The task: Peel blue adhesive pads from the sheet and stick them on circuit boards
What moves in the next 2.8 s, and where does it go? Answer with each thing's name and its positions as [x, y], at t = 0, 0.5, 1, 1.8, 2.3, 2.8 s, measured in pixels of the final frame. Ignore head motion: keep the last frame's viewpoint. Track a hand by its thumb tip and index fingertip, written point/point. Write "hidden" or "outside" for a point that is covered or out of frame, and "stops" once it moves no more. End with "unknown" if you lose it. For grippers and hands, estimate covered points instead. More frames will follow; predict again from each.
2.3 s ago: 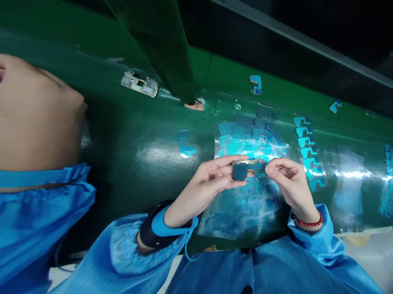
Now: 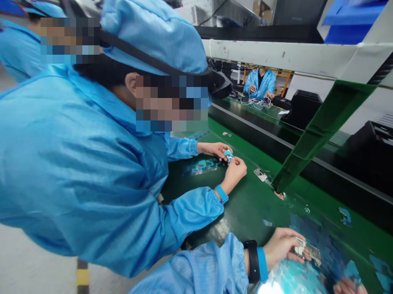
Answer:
circuit board with silver shields: [308, 251] [306, 247] [311, 254] [320, 275] [317, 270] [317, 269]
blue adhesive pad: hidden [324, 272] [331, 290] [320, 274] [317, 275] [317, 274]
left hand: [300, 247]/[304, 243] [307, 248]/[303, 240] [312, 252]/[307, 247] [307, 269]/[319, 263] [303, 266]/[317, 258] [305, 270]/[317, 257]

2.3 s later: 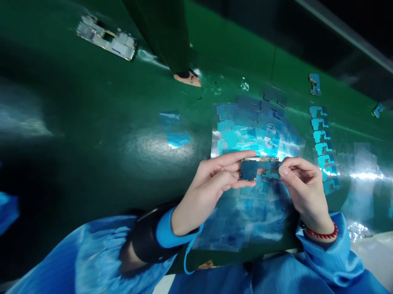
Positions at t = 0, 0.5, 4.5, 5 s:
left hand: [240, 176]/[259, 153] [244, 178]/[259, 153] [264, 206]/[258, 152] [258, 184]/[258, 153]

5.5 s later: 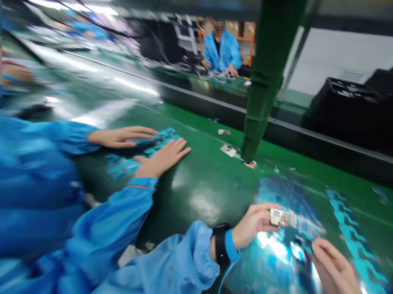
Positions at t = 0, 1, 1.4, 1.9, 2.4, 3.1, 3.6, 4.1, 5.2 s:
circuit board with silver shields: [283, 218] [287, 220] [286, 219] [286, 219] [287, 220] [287, 219] [288, 223] stops
blue adhesive pad: [298, 239] [289, 227] [288, 226] [289, 227] [289, 227] [289, 226] [288, 222] stops
left hand: [274, 220]/[282, 212] [275, 233]/[289, 220] [277, 234]/[289, 220] [280, 234]/[289, 218] [279, 236]/[289, 218] [285, 233]/[289, 218] [285, 234]/[290, 219] [288, 233]/[289, 220] [288, 232]/[286, 221]
right hand: [312, 250]/[312, 244] [306, 240]/[308, 241] [306, 239]/[308, 241] [306, 240]/[307, 242] [306, 240]/[308, 241] [306, 240]/[307, 239] [305, 240]/[308, 240] [304, 240]/[307, 239] [303, 237]/[306, 234]

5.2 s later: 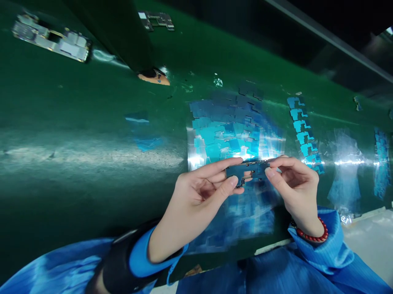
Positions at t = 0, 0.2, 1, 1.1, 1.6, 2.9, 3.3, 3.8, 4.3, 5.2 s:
circuit board with silver shields: [248, 173] [249, 173] [251, 173] hidden hidden hidden [279, 103] [287, 46] stops
blue adhesive pad: [248, 171] [249, 171] [251, 170] hidden hidden hidden [279, 103] [287, 46] stops
blue adhesive pad: hidden hidden hidden hidden hidden hidden hidden hidden [234, 146] [244, 180]
left hand: [247, 177]/[243, 158] [246, 178]/[243, 158] [243, 174]/[242, 157] [238, 171]/[238, 152] [251, 190]/[248, 207] [241, 172]/[239, 176] [228, 167]/[238, 176] [188, 157]/[189, 172] [206, 141]/[207, 156] [245, 181]/[243, 188]
right hand: [266, 171]/[269, 168] [265, 170]/[268, 167] [267, 168]/[264, 163] [263, 172]/[261, 165] [266, 171]/[265, 173] [253, 188]/[255, 160] [275, 118]/[280, 99] [253, 119]/[260, 88] [257, 165]/[250, 151] [254, 180]/[253, 177]

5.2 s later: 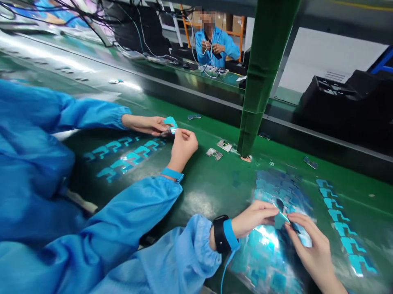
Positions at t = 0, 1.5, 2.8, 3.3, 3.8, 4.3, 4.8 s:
circuit board with silver shields: [214, 154] [214, 154] [214, 154] [214, 154] [219, 159] [224, 164] [267, 190]
blue adhesive pad: [283, 220] [286, 212] [286, 212] [292, 213] [295, 220] [299, 228] [297, 220]
left hand: [285, 212]/[283, 223] [282, 211]/[287, 223] [275, 206]/[275, 213] [252, 180]/[257, 175] [206, 144]/[202, 139] [222, 154]/[218, 152] [272, 190]/[264, 182]
right hand: [290, 229]/[289, 224] [293, 227]/[291, 225] [298, 220]/[298, 220] [305, 225]/[307, 225] unknown

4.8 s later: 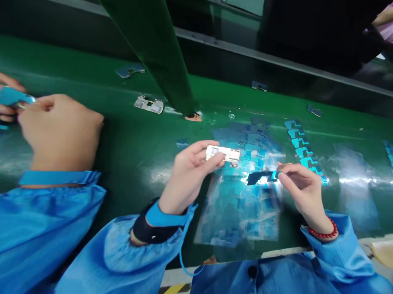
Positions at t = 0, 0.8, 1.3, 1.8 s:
circuit board with silver shields: [222, 154] [249, 176] stops
blue adhesive pad: [263, 176] [251, 177] stops
left hand: [228, 153]/[220, 144] [238, 170]/[248, 165] [238, 183]/[248, 165] [244, 186]/[250, 164]
right hand: [278, 176]/[279, 176] [266, 177]/[268, 175] stops

